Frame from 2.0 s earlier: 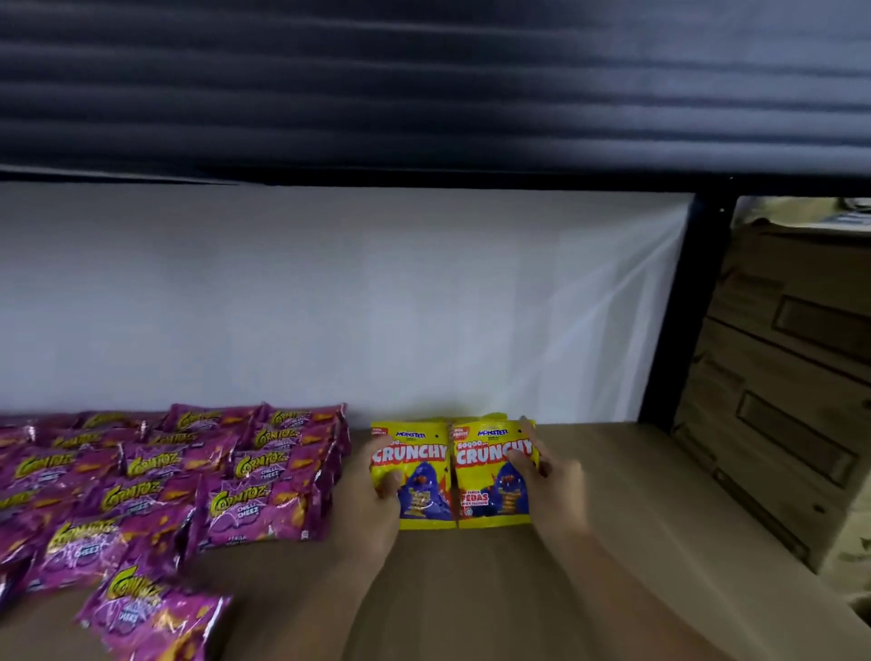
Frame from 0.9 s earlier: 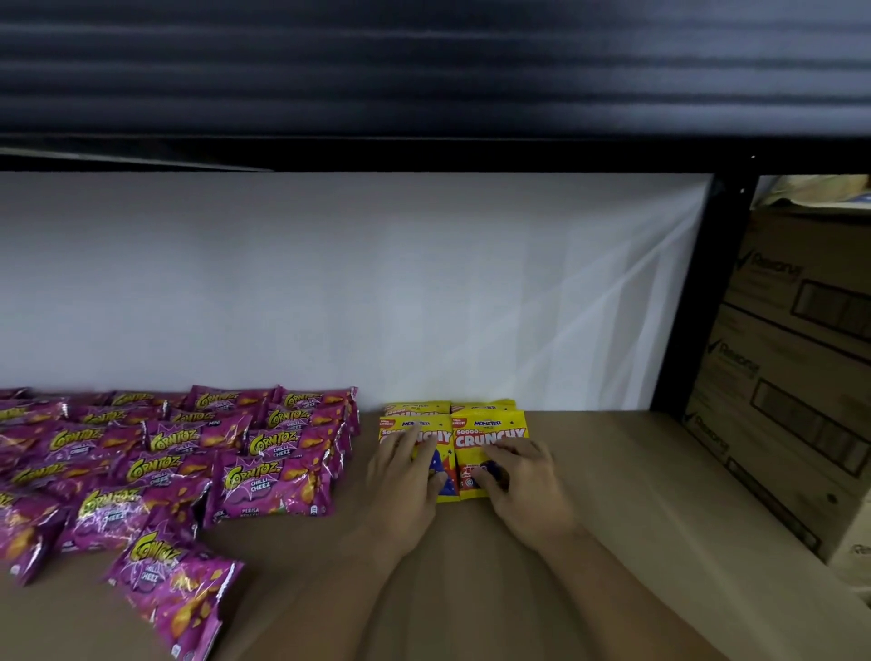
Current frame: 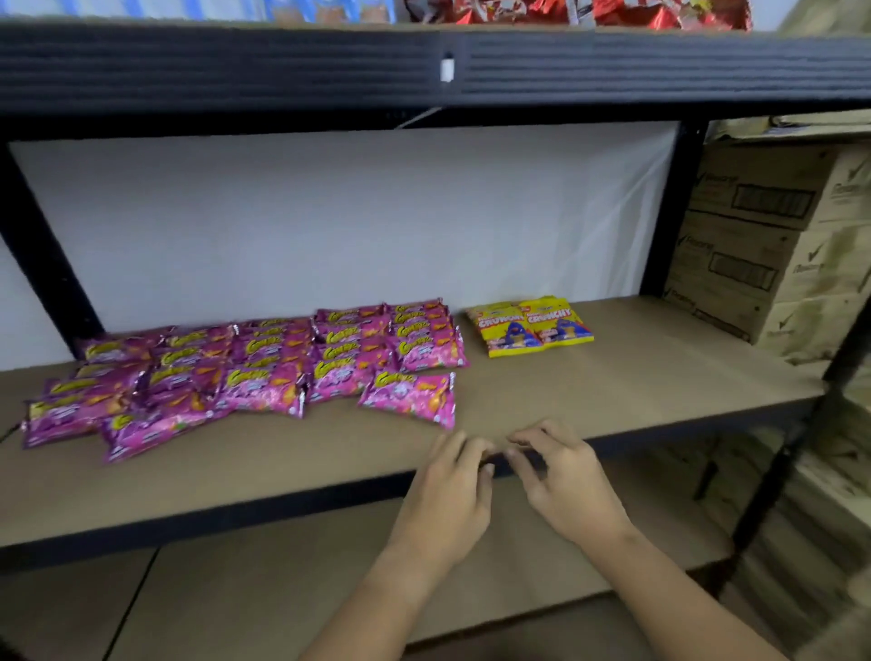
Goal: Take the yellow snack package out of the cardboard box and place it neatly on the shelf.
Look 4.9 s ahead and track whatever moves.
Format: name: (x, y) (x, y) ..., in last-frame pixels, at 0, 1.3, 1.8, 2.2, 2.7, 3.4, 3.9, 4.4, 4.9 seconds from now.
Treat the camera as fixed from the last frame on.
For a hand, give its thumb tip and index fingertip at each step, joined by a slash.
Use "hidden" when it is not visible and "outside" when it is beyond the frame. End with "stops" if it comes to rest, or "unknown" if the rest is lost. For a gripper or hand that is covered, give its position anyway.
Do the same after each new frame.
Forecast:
yellow Crunchy snack packet: hidden outside outside outside (318, 660) (521, 395) (605, 307) (598, 302) (594, 298)
yellow Crunchy snack packet: hidden outside outside outside outside (594, 415) (665, 308) (641, 296) (637, 296)
left hand: (490, 466)/(495, 456) outside outside outside outside/(307, 641) (529, 408)/(526, 368) (603, 308)/(603, 281) (591, 296)/(587, 284) (614, 303)/(604, 290)
right hand: (513, 454)/(511, 443) outside outside outside outside/(394, 625) (615, 426)/(622, 371) (675, 318)/(684, 281) (660, 300)/(654, 281) (644, 298)/(632, 293)

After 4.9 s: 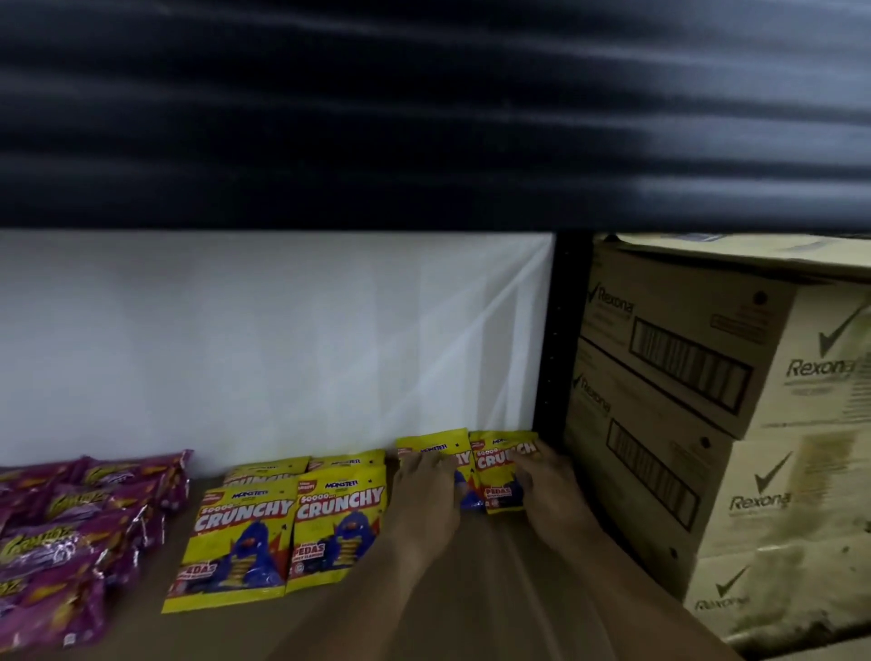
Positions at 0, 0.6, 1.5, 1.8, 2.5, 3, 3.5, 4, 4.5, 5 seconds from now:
left hand: (459, 481)/(454, 451) (453, 488)/(453, 448) outside unknown
right hand: (515, 471)/(504, 456) (504, 484)/(505, 447) outside unknown

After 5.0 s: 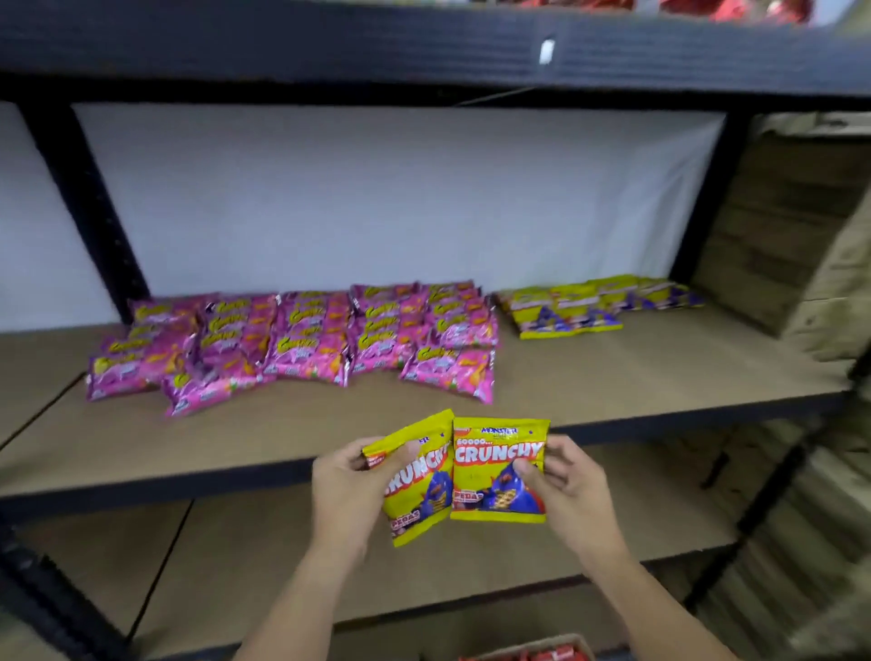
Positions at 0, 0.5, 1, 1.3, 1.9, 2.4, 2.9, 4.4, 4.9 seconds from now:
yellow Crunchy snack packet: (415, 477) (580, 342) (652, 302) (644, 304) (650, 302) (639, 301) stops
yellow Crunchy snack packet: (498, 469) (651, 353) (699, 308) (680, 307) (672, 306) (669, 307) (675, 303) stops
left hand: (416, 451)/(407, 446) (583, 308)/(569, 307) (654, 269)/(632, 281) (644, 274)/(630, 274) (670, 314)/(660, 288) (666, 311)/(651, 285) (658, 330)/(653, 313) outside outside
right hand: (516, 466)/(523, 452) (679, 339)/(680, 327) (725, 293)/(726, 284) (706, 290)/(701, 286) (680, 307)/(683, 282) (681, 305)/(684, 280) (677, 329)/(672, 313) outside outside

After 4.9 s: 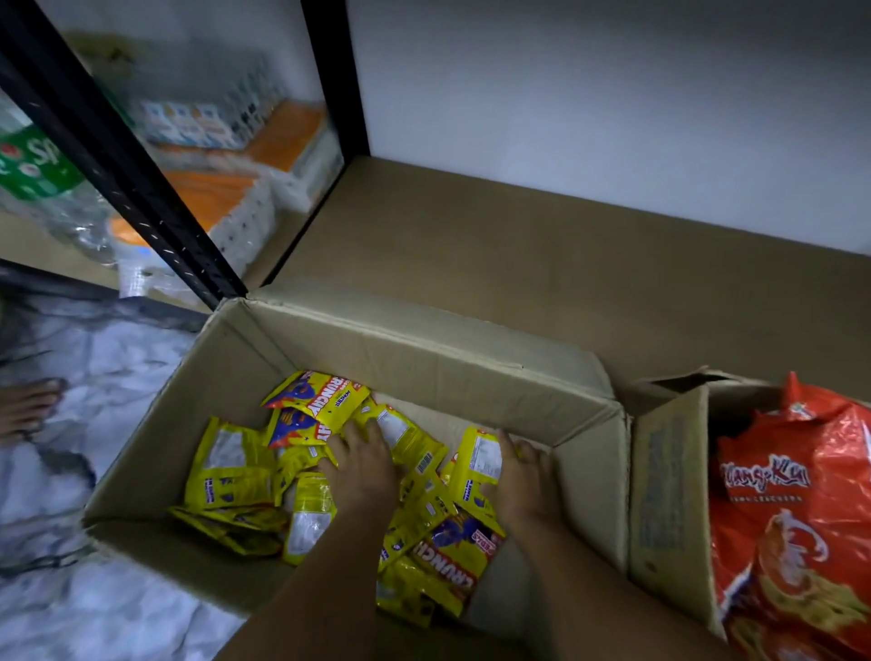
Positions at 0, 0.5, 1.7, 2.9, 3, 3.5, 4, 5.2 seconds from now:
yellow Crunchy snack packet: (397, 436) (397, 443) (406, 476) (405, 462) (397, 427) hidden hidden hidden
yellow Crunchy snack packet: (479, 470) (478, 485) (479, 465) (525, 470) (580, 445) hidden hidden hidden
left hand: (410, 461)/(371, 417) (393, 464)/(381, 434) (392, 485)/(388, 446) (405, 518)/(394, 414) (407, 516)/(385, 366) unknown
right hand: (478, 479)/(502, 423) (489, 479)/(501, 454) (435, 499)/(484, 451) (515, 492)/(532, 430) (557, 475)/(577, 393) unknown

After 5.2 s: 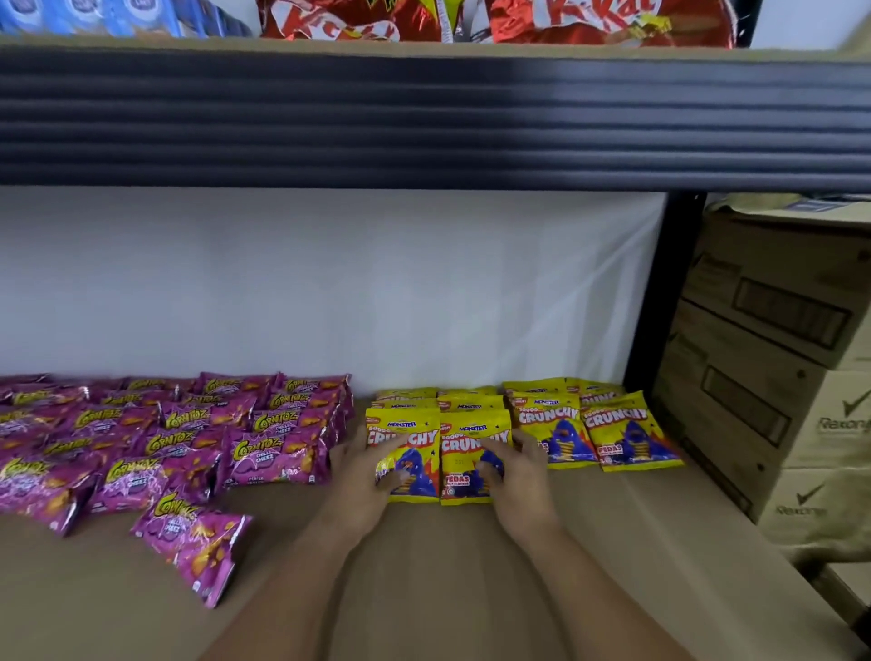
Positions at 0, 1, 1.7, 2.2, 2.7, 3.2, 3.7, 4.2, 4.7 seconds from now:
left hand: (407, 468)/(410, 429) (342, 578)/(351, 547) outside outside outside outside outside outside outside
right hand: (484, 461)/(482, 435) (414, 543)/(417, 520) outside outside outside outside outside outside outside

